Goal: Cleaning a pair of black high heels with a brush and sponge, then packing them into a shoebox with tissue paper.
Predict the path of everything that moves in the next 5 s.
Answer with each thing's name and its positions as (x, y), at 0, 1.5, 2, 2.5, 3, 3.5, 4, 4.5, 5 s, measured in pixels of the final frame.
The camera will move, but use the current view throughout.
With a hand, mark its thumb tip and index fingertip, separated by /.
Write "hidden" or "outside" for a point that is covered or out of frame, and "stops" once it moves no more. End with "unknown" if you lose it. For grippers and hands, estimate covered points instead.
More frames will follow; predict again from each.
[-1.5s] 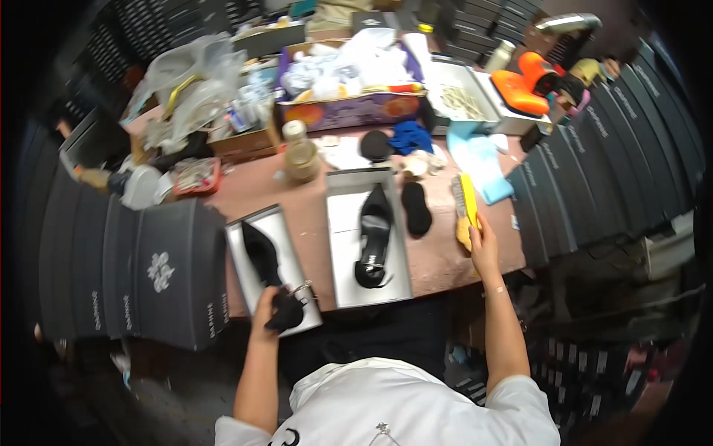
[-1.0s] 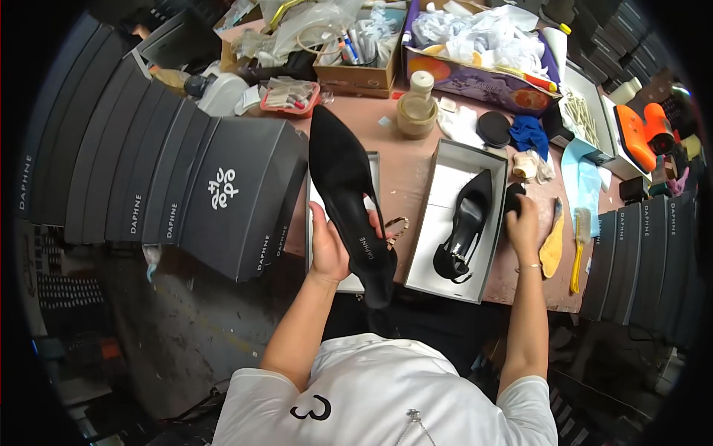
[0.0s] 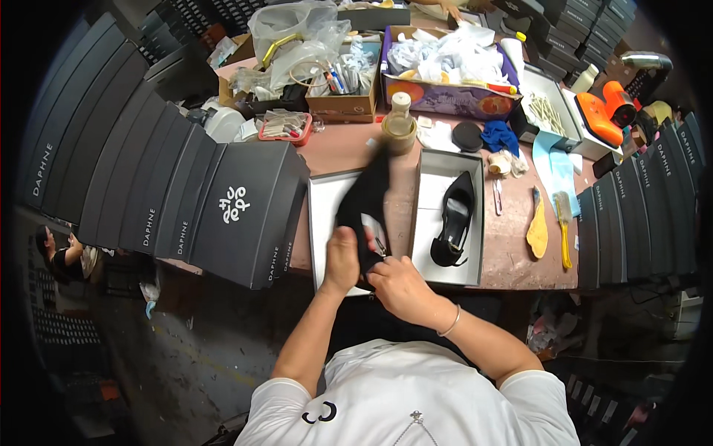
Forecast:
black high-heeled shoe: (365, 212) (334, 273) (354, 293) (336, 266) (315, 260) (311, 236) (310, 246) (321, 255) (325, 289)
long yellow brush: (564, 227) (564, 227) (564, 227) (564, 227) (564, 227) (553, 222) (396, 263) (378, 265) (369, 305)
black oblong sponge: hidden (467, 254) (436, 269) (408, 282) (491, 226) stops
left hand: (342, 228)/(368, 232) (322, 247)/(345, 244) (329, 240)/(361, 251) (329, 235)/(356, 243) (321, 234)/(343, 241) (317, 224)/(342, 224) (322, 224)/(350, 225) (310, 216)/(340, 226) (303, 231)/(333, 238)
right hand: (378, 289)/(370, 279) (463, 264)/(464, 238) (372, 290)/(367, 277) (415, 304)/(416, 299) (498, 217)/(504, 205) (550, 243)/(556, 242) (419, 293)/(405, 263) (406, 290)/(388, 264) (376, 313)/(361, 291)

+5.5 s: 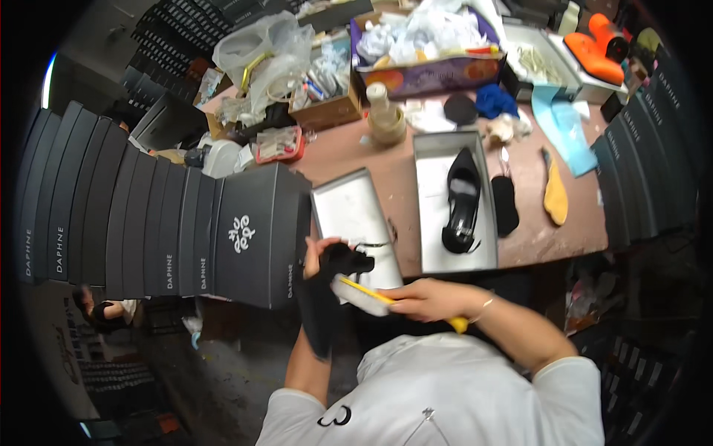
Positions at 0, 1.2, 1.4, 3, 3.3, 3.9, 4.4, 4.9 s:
black high-heeled shoe: (323, 292) (342, 200) stops
black high-heeled shoe: (462, 201) (419, 213) (380, 241) (333, 211) (342, 215) (360, 309) (364, 255) (358, 277)
long yellow brush: (381, 299) (429, 322) (434, 336) (495, 243) (467, 209) (451, 266) (478, 242) (405, 236)
left hand: (307, 239)/(338, 239) (406, 265)/(451, 273) (414, 253)/(443, 264) (359, 224)/(376, 213) (375, 216)/(394, 200) (386, 234)/(422, 239) (366, 218)/(397, 215) (355, 219)/(354, 206)
right hand: (395, 306)/(381, 289) (444, 311)/(451, 293) (456, 312)/(447, 301) (463, 274)/(459, 261) (447, 238)/(449, 229) (455, 259)/(444, 244) (487, 277)/(485, 236) (421, 258)/(406, 227)

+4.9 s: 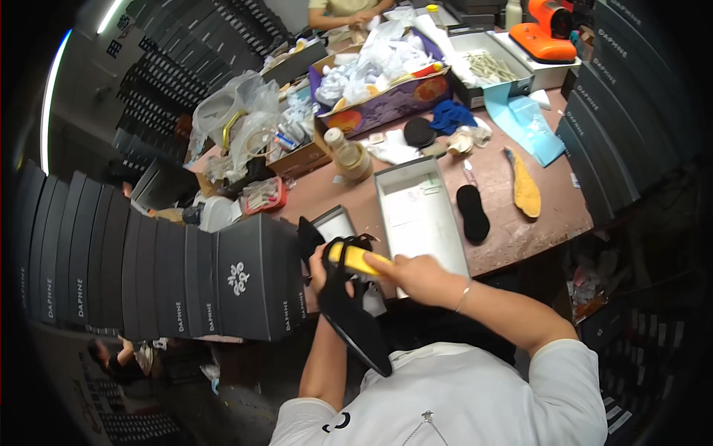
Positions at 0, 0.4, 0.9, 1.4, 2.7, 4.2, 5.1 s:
black high-heeled shoe: (348, 307) (321, 319) (326, 257) (376, 277) (400, 250) (387, 297) (368, 269)
long yellow brush: (365, 262) (384, 269) (526, 164) (555, 177) stops
yellow brush with red handle: (419, 74) (419, 74) (419, 74) (419, 74) (465, 133) (416, 256) (501, 235)
left hand: (332, 255)/(331, 244) (319, 254)/(336, 248) (335, 231)/(355, 226) (391, 233)/(424, 229) (400, 221)/(426, 217) (369, 227)/(386, 224) (397, 236)/(428, 240)
right hand: (393, 280)/(373, 255) (420, 276)/(387, 264) (534, 183)/(533, 159) (432, 248)/(417, 227) (479, 141)/(476, 137) (424, 269)/(412, 262) (516, 250)/(504, 233)

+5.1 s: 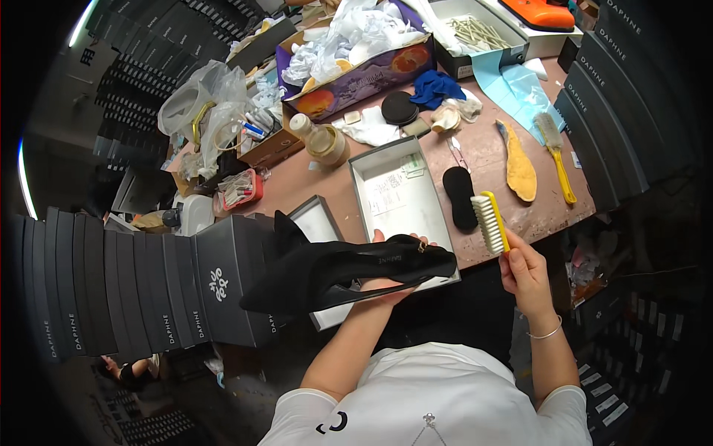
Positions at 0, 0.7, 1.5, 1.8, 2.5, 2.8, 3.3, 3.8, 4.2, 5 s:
black high-heeled shoe: (290, 233) (290, 233) (310, 268) (300, 267) (320, 253) (319, 250) (319, 258) stops
black high-heeled shoe: (345, 271) (424, 210) (400, 227) (400, 227) (400, 227) (400, 227) (400, 227) (400, 227) (398, 226) (390, 250)
yellow brush with red handle: (494, 229) (468, 223) (385, 268) (344, 305) (495, 184) stops
left hand: (377, 231)/(411, 235) (415, 261)/(453, 265) (282, 273)/(323, 269) (276, 277)/(318, 268) (294, 248)/(326, 251) (303, 250)/(328, 246) (323, 311)/(318, 311) (306, 330)/(301, 317) (376, 317)/(369, 305) (382, 223)/(404, 226)
right hand: (511, 250)/(497, 227) (466, 255)/(463, 253) (402, 284)/(388, 261) (358, 317)/(343, 297) (498, 162)/(500, 136) (330, 305)/(316, 282) (333, 311)/(320, 298) (450, 296)/(445, 282) (409, 290)/(410, 276) (427, 318)/(417, 281)

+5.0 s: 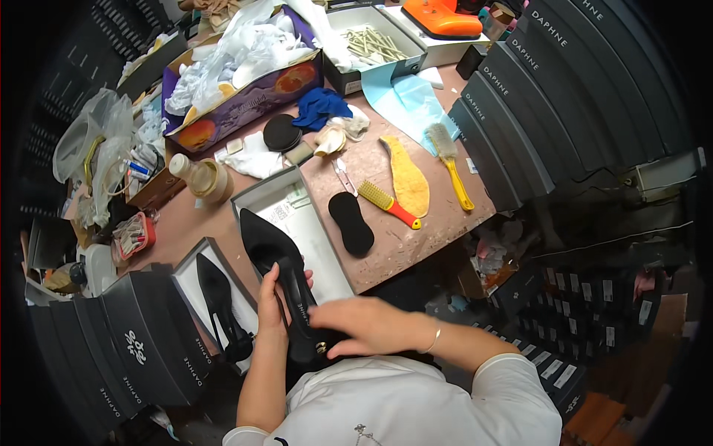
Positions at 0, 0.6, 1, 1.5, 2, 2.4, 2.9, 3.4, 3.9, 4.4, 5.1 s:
black high-heeled shoe: (286, 284) (301, 291) (297, 327) (290, 318) (309, 359) (292, 382) (293, 380) (303, 390) (304, 390) (302, 389) (259, 364)
long yellow brush: (450, 165) (436, 159) (318, 294) (430, 162) (425, 176) stops
small gray-brown sanding block: (299, 154) (299, 154) (299, 154) (299, 154) (299, 154) (304, 152) (316, 239) (278, 347) (294, 377) (273, 320) (389, 143)
left hand: (272, 263)/(296, 260) (313, 300)/(320, 281) (311, 325)/(314, 305) (301, 329)/(307, 311) (297, 317)/(300, 288) (294, 332)/(310, 314) (277, 328)/(297, 320) (281, 336)/(299, 322) (281, 339)/(296, 325) (272, 342)/(300, 331) (258, 370)/(251, 318)
right hand: (337, 355)/(317, 323) (439, 176)/(436, 162) (394, 219)/(376, 199) (416, 187)/(426, 157) (299, 295)/(296, 287) (311, 152)/(310, 142) (327, 236)/(323, 229) (291, 340)/(288, 334) (311, 365)/(307, 359) (302, 307)/(300, 303) (393, 150)/(401, 127)

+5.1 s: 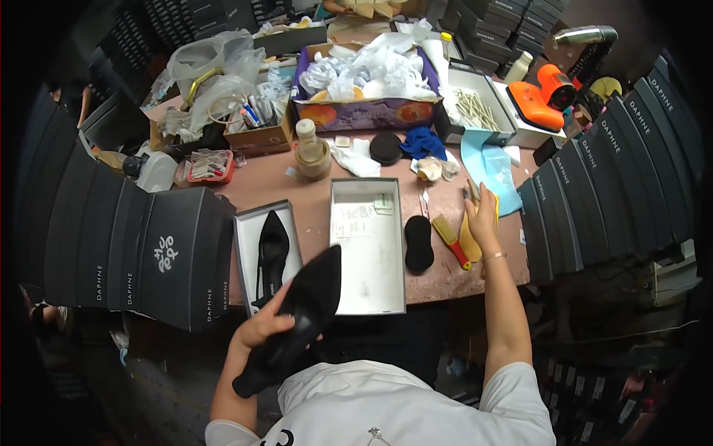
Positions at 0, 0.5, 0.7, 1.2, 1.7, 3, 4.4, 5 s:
black high-heeled shoe: (295, 321) (355, 235) (334, 247) stops
small gray-brown sanding block: (472, 190) (450, 177) stops
white tissue paper sheet: hidden hidden (357, 56) (324, 48) (351, 225) (345, 198) (318, 327) (327, 297)
left hand: (296, 324)/(305, 280) (366, 256)/(350, 233) (332, 256)/(331, 239) (282, 245)/(273, 223) (326, 241)/(328, 225) (330, 255)/(336, 247) (311, 272)/(312, 258) (293, 284)/(319, 272)
right hand: (469, 198)/(481, 182) (389, 216)/(392, 202) (337, 108)/(337, 92) (337, 44)/(335, 40) (385, 180)/(376, 192) (379, 174)/(375, 182) (365, 276)/(349, 240) (344, 269)/(341, 253)

